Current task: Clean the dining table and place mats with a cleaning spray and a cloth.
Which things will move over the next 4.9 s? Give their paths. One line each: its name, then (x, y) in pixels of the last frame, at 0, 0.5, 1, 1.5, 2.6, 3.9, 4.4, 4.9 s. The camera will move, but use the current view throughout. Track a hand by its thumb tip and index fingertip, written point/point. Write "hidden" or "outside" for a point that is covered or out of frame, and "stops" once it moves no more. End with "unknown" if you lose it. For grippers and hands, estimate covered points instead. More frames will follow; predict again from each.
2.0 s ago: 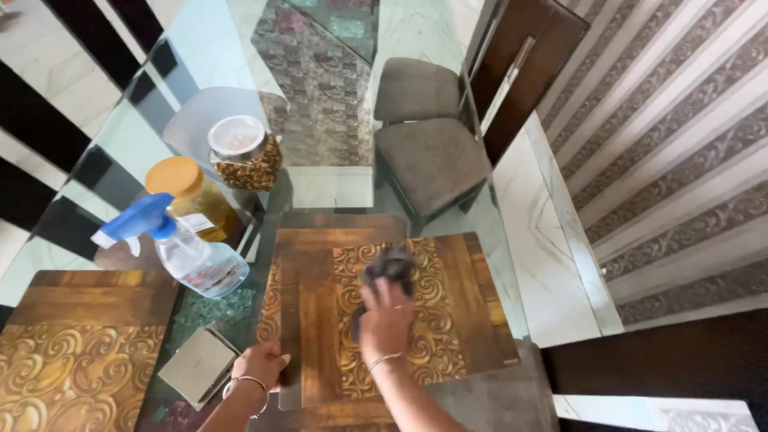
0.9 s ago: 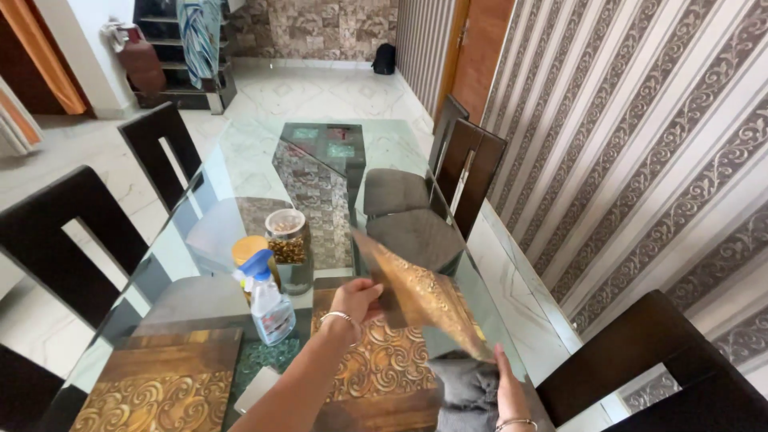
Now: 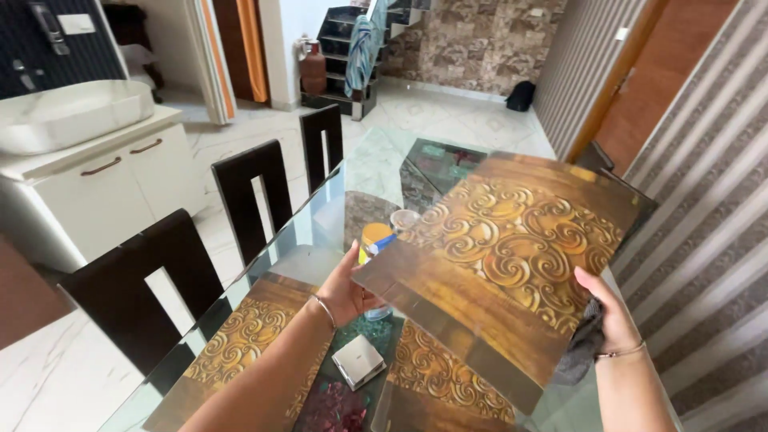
dark grey cleaning cloth: (582, 344) (419, 239) (339, 333) (340, 315) (340, 327) (290, 412) (284, 417) (424, 357)
brown placemat with gold swirls: (510, 252) (329, 191) (316, 229) (331, 244) (328, 240) (334, 225) stops
left hand: (353, 241)/(390, 260) (256, 163)/(264, 147) (265, 240)/(268, 224) (299, 260)/(298, 247) (298, 286)/(298, 256) (235, 393)/(255, 331) (237, 392)/(253, 336) (345, 372)/(356, 355)
right hand: (580, 271)/(567, 254) (399, 176)/(399, 179) (345, 282)/(349, 280) (353, 272)/(371, 274) (342, 297)/(371, 280) (277, 393)/(319, 348) (271, 391)/(308, 352) (429, 331)/(436, 329)

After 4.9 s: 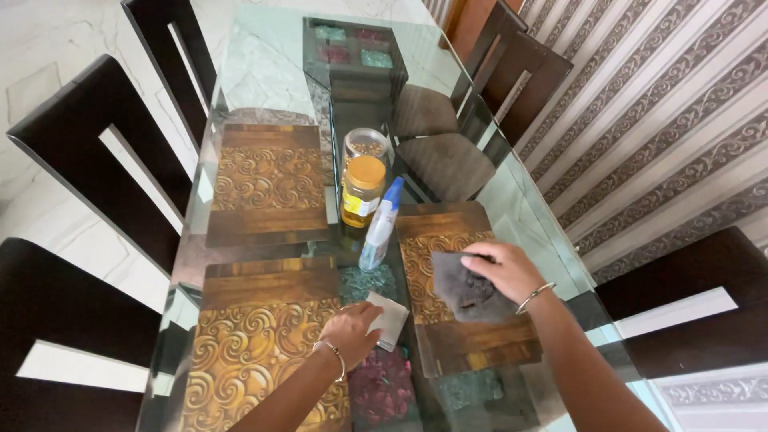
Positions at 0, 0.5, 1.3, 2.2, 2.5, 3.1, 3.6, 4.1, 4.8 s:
dark grey cleaning cloth: (468, 288) (511, 267) (479, 233) (442, 232) (473, 240) (493, 294) (462, 282) (459, 283) (443, 312)
left hand: (378, 333)/(379, 312) (464, 349)/(430, 293) (472, 347)/(434, 281) (449, 324)/(433, 267) (468, 344)/(429, 277) (464, 341)/(426, 274) (449, 331)/(427, 294) (434, 228)/(425, 223) (449, 248)/(417, 218)
right hand: (466, 262)/(466, 257) (525, 213)/(515, 207) (458, 229)/(454, 209) (433, 232)/(427, 209) (455, 240)/(463, 219) (478, 290)/(481, 266) (444, 291)/(443, 267) (450, 296)/(439, 272) (427, 349)/(422, 315)

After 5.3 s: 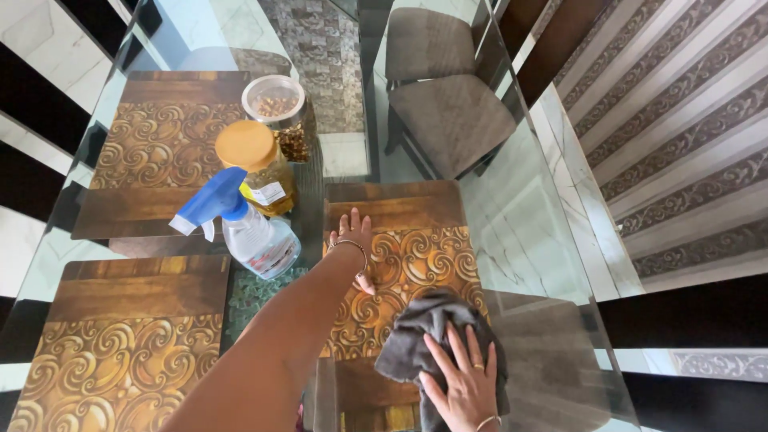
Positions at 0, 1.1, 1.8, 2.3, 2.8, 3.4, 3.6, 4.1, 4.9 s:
dark grey cleaning cloth: (442, 350) (370, 217) (441, 326) (370, 382) (442, 280) (428, 216) (411, 219) (364, 224) (478, 374)
left hand: (371, 295)/(366, 215) (365, 302)/(360, 226) (371, 294)/(363, 213) (364, 296)/(359, 215) (372, 300)/(367, 220) (403, 349)/(383, 283) (404, 366)/(380, 282) (410, 370)/(383, 283) (409, 355)/(384, 276)
right hand: (422, 378)/(428, 336) (364, 230)/(351, 206) (406, 332)/(426, 300) outside/(363, 391) (417, 280)/(424, 245) (402, 213)/(411, 184) (394, 231)/(388, 207) (357, 229)/(344, 207) (496, 387)/(477, 374)

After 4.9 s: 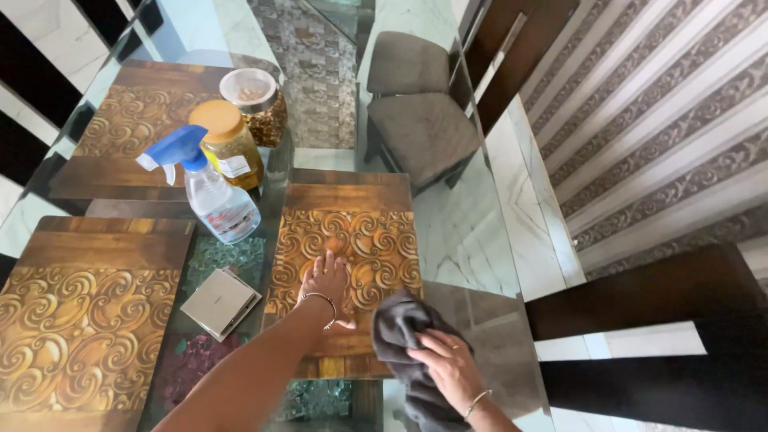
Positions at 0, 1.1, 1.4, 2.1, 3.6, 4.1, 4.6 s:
dark grey cleaning cloth: (414, 350) (501, 339) (500, 317) (439, 261) (433, 215) (321, 341) (400, 344)
brown placemat with gold swirls: (346, 266) (365, 256) (393, 267) (389, 309) (392, 287) (396, 302) (381, 300)
left hand: (355, 331)/(340, 257) (436, 337)/(438, 307) (457, 209)/(443, 209) (302, 271)/(317, 273) (275, 295)/(293, 297) (270, 296)/(289, 297) (287, 306)/(298, 307)
right hand: (430, 364)/(412, 350) (527, 309)/(516, 292) (532, 298)/(524, 276) (462, 271)/(459, 240) (409, 205)/(420, 188) (300, 368)/(291, 332) (384, 351)/(391, 317)

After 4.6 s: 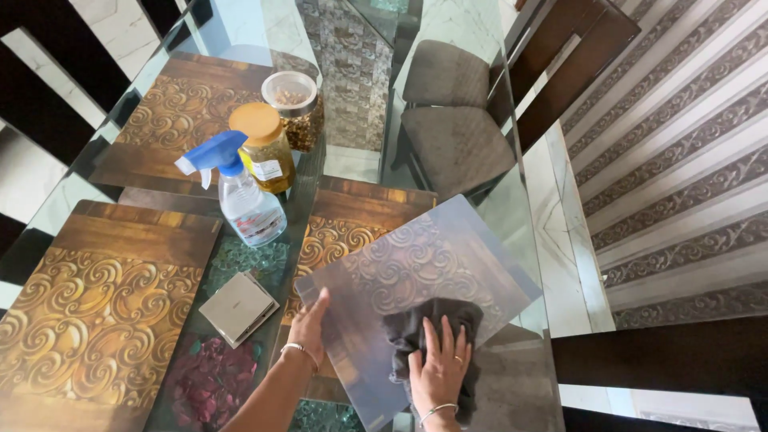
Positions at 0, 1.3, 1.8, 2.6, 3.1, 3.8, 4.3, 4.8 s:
dark grey cleaning cloth: (434, 346) (470, 226) (455, 205) (411, 288) (362, 335) (503, 281) (400, 357) (577, 365)
brown placemat with gold swirls: (416, 300) (408, 283) (406, 288) (423, 301) (420, 302) (408, 290) (406, 282) (473, 222)
left hand: (322, 296)/(331, 298) (344, 318)/(341, 310) (337, 318)/(335, 314) (345, 314)/(340, 309) (324, 285)/(350, 297) (323, 290)/(336, 300) (317, 286)/(332, 298) (459, 217)/(447, 207)
right hand: (417, 351)/(427, 318) (444, 224)/(461, 204) (428, 201)/(437, 179) (387, 284)/(402, 260) (344, 362)/(336, 327) (479, 271)/(491, 251) (371, 411)/(366, 410) (603, 349)/(587, 332)

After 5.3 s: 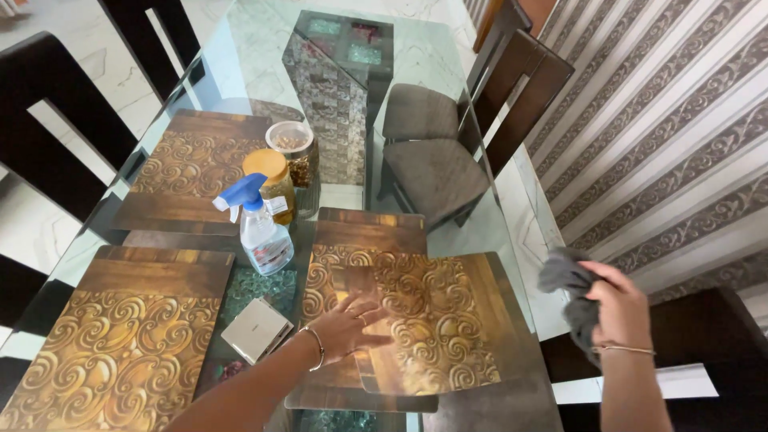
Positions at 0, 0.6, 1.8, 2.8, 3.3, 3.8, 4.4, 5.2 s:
dark grey cleaning cloth: (576, 298) (350, 292) (373, 295) (352, 287) (497, 308) (406, 326) (347, 300) (432, 344)
brown placemat with gold swirls: (430, 324) (431, 324) (425, 300) (421, 293) (408, 297) (414, 293) (432, 299) (423, 294)
left hand: (367, 350)/(393, 348) (330, 358)/(333, 320) (339, 358)/(340, 314) (337, 352)/(334, 310) (333, 347)/(336, 306) (329, 341)/(333, 303) (349, 357)/(335, 310) (336, 342)/(333, 306)
right hand: (592, 293)/(585, 266) (351, 323)/(340, 297) (356, 330)/(348, 301) (353, 332)/(348, 297) (494, 312)/(508, 289) (390, 361)/(395, 328) (330, 283)/(327, 254) (435, 331)/(428, 308)

